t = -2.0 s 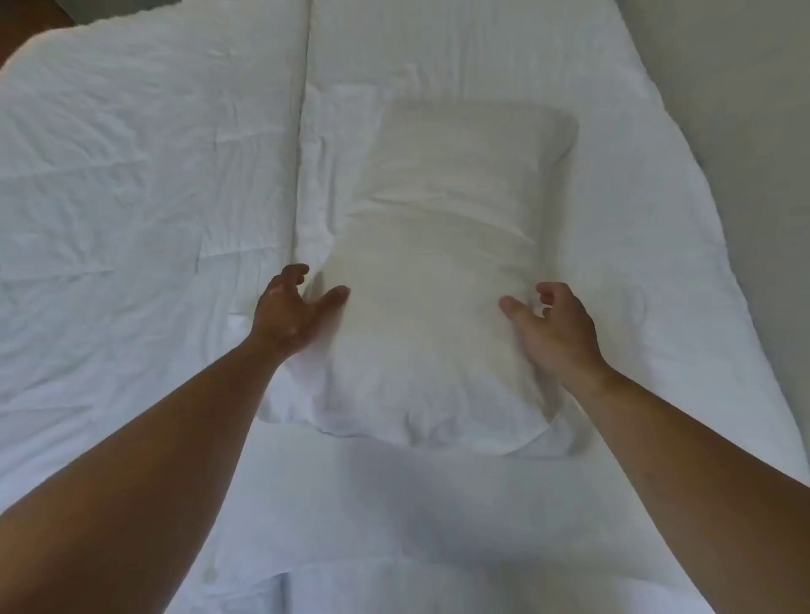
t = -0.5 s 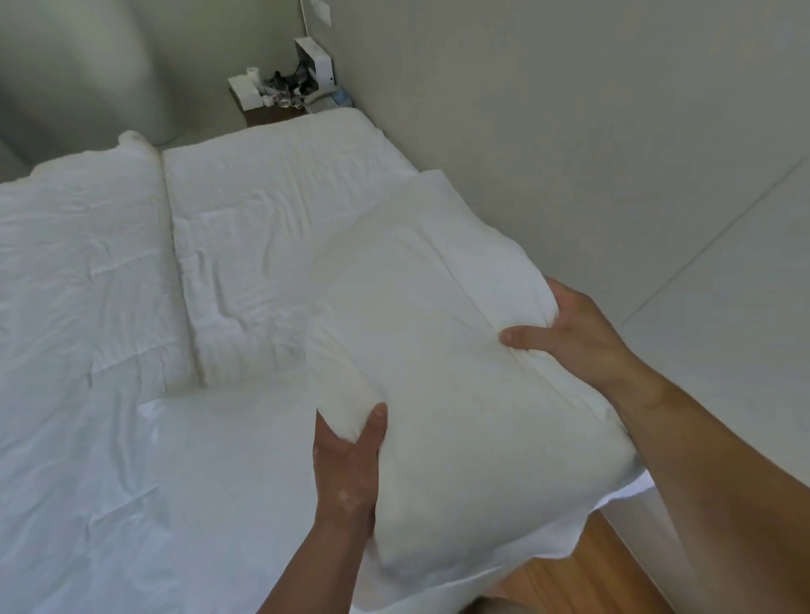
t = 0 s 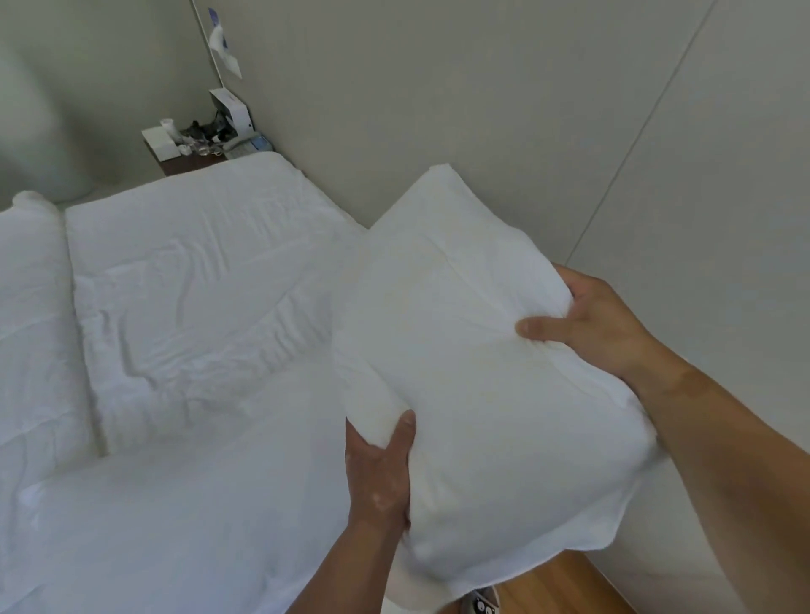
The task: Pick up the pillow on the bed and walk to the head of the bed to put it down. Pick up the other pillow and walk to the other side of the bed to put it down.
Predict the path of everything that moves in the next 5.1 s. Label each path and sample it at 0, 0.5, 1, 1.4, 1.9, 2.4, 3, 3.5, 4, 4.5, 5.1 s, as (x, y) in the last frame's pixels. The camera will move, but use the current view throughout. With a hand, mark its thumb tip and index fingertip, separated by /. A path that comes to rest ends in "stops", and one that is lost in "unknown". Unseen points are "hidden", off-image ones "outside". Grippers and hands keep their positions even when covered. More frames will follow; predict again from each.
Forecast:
white pillow: (483, 386) (509, 397) (497, 387) (477, 384) (466, 371) (466, 342) (473, 344) (474, 341) (450, 315) stops
left hand: (411, 412)/(368, 390) (505, 404)/(479, 429) (505, 339)/(480, 301) (469, 294)/(498, 267) (442, 264)/(451, 246) (437, 253)/(457, 231) (441, 234)/(462, 217) (423, 243)/(456, 213) (402, 370)/(387, 324) (406, 567)/(361, 577) (310, 553)/(298, 597)
right hand: (521, 333)/(515, 288) (549, 331)/(544, 293) (568, 381)/(565, 336) (563, 398)/(592, 346) (581, 390)/(595, 362) (559, 364)/(583, 339) (566, 353)/(589, 340) (559, 357)/(588, 320) (519, 401)/(519, 360) (488, 494)/(470, 454) (300, 444)/(288, 411)

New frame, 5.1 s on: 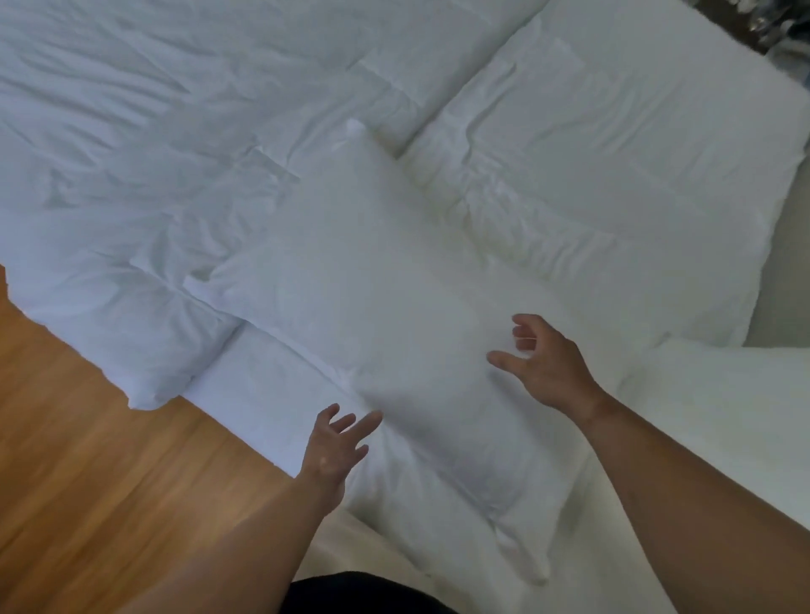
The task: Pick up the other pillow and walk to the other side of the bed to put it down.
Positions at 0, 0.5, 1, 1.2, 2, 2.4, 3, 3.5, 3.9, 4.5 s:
white pillow: (405, 329) (404, 323) (415, 320) (418, 325) (220, 404) (34, 450) outside outside outside outside
left hand: (388, 419)/(346, 403) (404, 350)/(369, 354) (413, 348)/(376, 345) (407, 348)/(372, 339) outside outside outside outside outside outside
right hand: (486, 359)/(510, 324) (448, 272)/(471, 246) (451, 267)/(460, 258) (450, 269)/(456, 255) (127, 527)/(191, 454) outside outside outside outside outside

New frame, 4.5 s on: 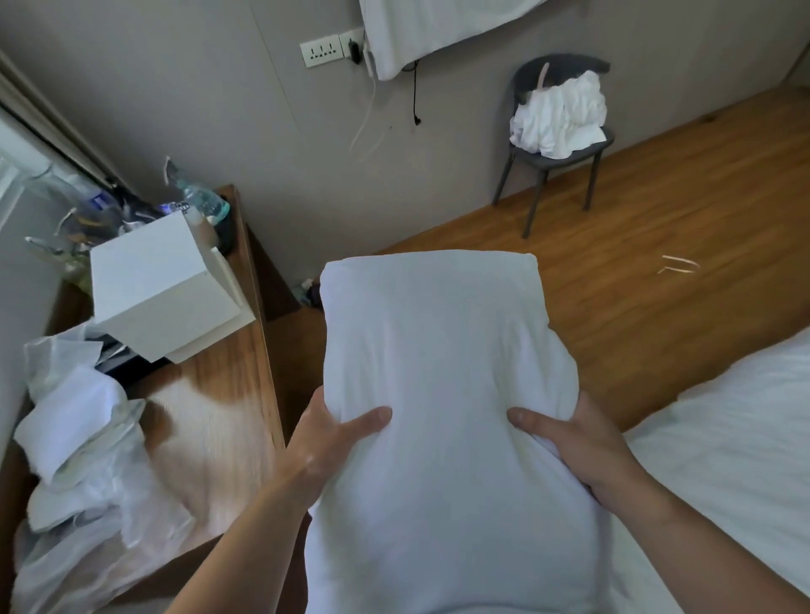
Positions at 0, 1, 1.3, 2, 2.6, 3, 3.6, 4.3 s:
white pillow: (449, 430) (557, 177) (631, 143) (794, 76) outside outside outside outside
left hand: (394, 412)/(359, 382) (537, 148)/(532, 150) (615, 121)/(607, 108) (791, 37)/(766, 65) outside outside outside outside
right hand: (507, 415)/(526, 373) (596, 169)/(635, 169) (670, 142)/(706, 139) outside outside outside outside outside

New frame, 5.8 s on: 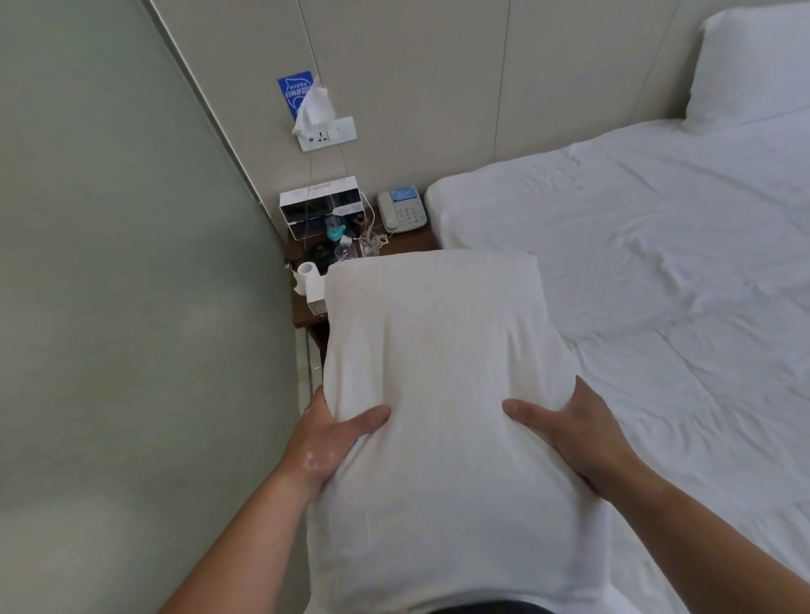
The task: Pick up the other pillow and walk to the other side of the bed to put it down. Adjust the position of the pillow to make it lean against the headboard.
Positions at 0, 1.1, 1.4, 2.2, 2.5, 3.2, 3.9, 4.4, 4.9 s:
white pillow: (449, 424) (509, 190) (538, 166) (544, 159) (537, 176) (522, 170) (519, 177) (525, 134) (510, 102)
left hand: (391, 413)/(358, 377) (479, 180)/(465, 161) (512, 150)/(500, 138) (544, 136)/(551, 129) (533, 162)/(534, 149) (503, 153)/(497, 160) (490, 166)/(486, 171) (492, 131)/(484, 131) (483, 94)/(474, 84)
right hand: (505, 407)/(530, 370) (547, 178)/(577, 179) (576, 152)/(607, 153) (563, 157)/(583, 172) (557, 173)/(565, 193) (555, 142)/(553, 134) (549, 159)/(556, 159) (564, 113)/(572, 110) (552, 83)/(559, 74)

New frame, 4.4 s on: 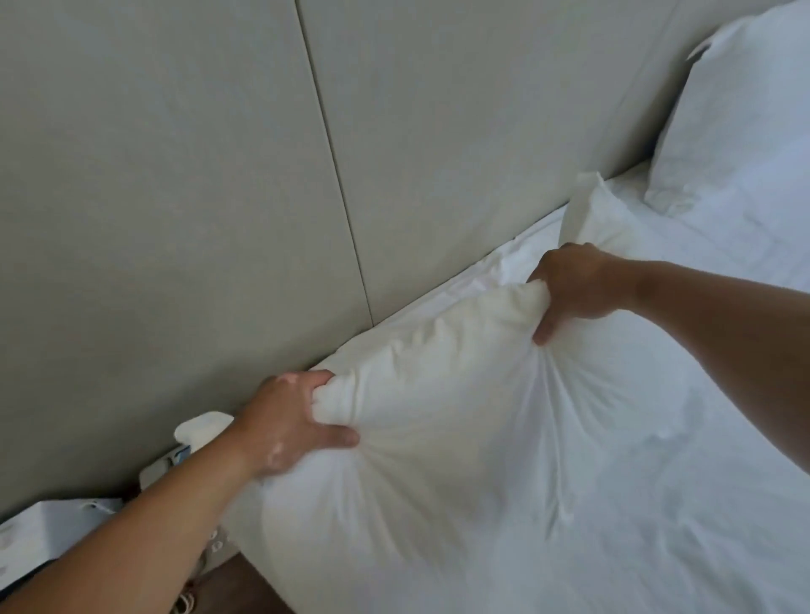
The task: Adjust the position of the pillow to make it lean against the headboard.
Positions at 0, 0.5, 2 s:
white pillow: (449, 424) (388, 311) (385, 317)
left hand: (362, 445)/(342, 401) (310, 312)/(282, 269) (271, 286)/(251, 297)
right hand: (531, 348)/(538, 315) (477, 245)/(486, 214) (501, 196)/(489, 172)

